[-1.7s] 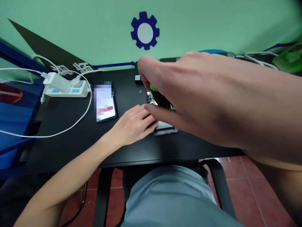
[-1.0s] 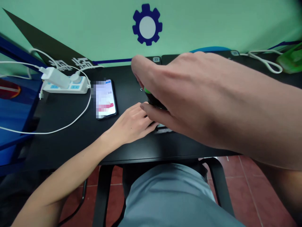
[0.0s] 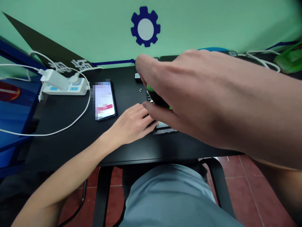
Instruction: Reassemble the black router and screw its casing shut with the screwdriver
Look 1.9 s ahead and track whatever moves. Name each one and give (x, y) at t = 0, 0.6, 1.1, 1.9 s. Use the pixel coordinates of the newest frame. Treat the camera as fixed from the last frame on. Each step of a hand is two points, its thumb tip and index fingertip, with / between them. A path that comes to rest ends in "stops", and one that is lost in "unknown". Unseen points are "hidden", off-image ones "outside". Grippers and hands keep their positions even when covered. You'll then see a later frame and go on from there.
right hand: (152, 109)/(152, 101) (152, 109)/(152, 99) (152, 109)/(150, 99) (151, 106)/(145, 92)

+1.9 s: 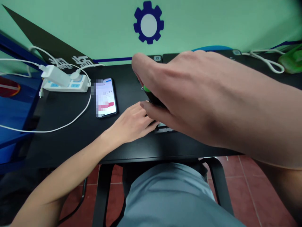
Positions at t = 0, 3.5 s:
black and lime-green screwdriver: (153, 97) (174, 80)
right hand: (148, 106)/(143, 92) (165, 114)/(166, 63)

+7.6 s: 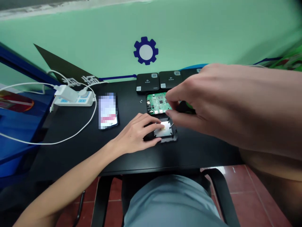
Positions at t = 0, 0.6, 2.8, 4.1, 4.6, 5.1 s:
black and lime-green screwdriver: (182, 108) (182, 104) (177, 112) (180, 109) (180, 110) (174, 110)
right hand: (175, 120)/(198, 114) (175, 110)/(192, 109) (171, 120)/(195, 123) (177, 116)/(204, 118) (175, 113)/(192, 118) (175, 118)/(196, 120)

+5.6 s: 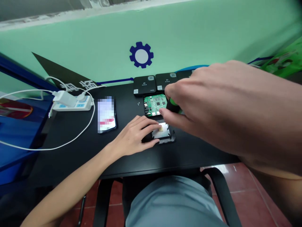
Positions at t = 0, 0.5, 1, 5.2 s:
left hand: (157, 139)/(161, 128) (157, 138)/(160, 129) (157, 139)/(160, 128) (157, 139)/(160, 119)
right hand: (175, 114)/(196, 121) (175, 122)/(188, 116) (176, 111)/(192, 115) unknown

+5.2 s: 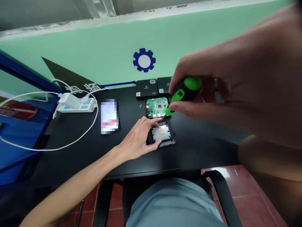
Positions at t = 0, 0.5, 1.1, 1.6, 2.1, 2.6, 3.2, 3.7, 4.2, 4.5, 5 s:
black and lime-green screwdriver: hidden (192, 50) (194, 114) (184, 105) stops
black router cover with metal plate and label: (162, 133) (160, 133) (160, 133) (158, 132) (182, 124) (179, 102) (178, 105) (179, 106) (181, 110) (182, 107) (183, 100)
black router casing with green circuit board: (157, 107) (157, 107) (157, 107) (157, 107) (157, 107) (154, 110) (153, 115) (155, 119) (155, 119) (155, 120) (159, 119)
left hand: (158, 141)/(161, 120) (157, 140)/(160, 120) (159, 139)/(161, 123) (158, 143)/(152, 126) (149, 130)/(148, 116) (150, 127)/(153, 122) (152, 129)/(147, 107) (153, 132)/(149, 107) (155, 132)/(151, 109) (154, 131)/(151, 109) (153, 133)/(149, 106)

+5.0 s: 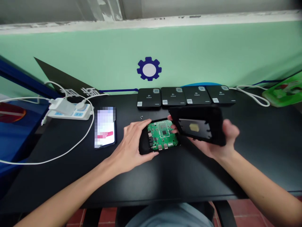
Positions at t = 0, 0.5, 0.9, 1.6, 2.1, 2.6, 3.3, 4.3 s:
black router cover with metal plate and label: (196, 125) (166, 139) (166, 139) (164, 140) (162, 146) (164, 145) (164, 144) (162, 148)
black router casing with green circuit board: (162, 135) (152, 138) (152, 141) (151, 143) (158, 131) (162, 129) (162, 128) (160, 131)
left hand: (155, 151)/(152, 121) (156, 156)/(153, 121) (156, 157)/(151, 118) (157, 160)/(155, 123) (154, 135)/(155, 126) (153, 138)/(154, 126) (153, 138)/(155, 126) (152, 136)/(154, 132)
right hand: (225, 119)/(179, 113) (164, 158)/(159, 133) (163, 159)/(158, 136) (164, 158)/(158, 136) (161, 168)/(154, 143) (167, 132)/(169, 136) (168, 132)/(170, 136) (166, 134)/(166, 137)

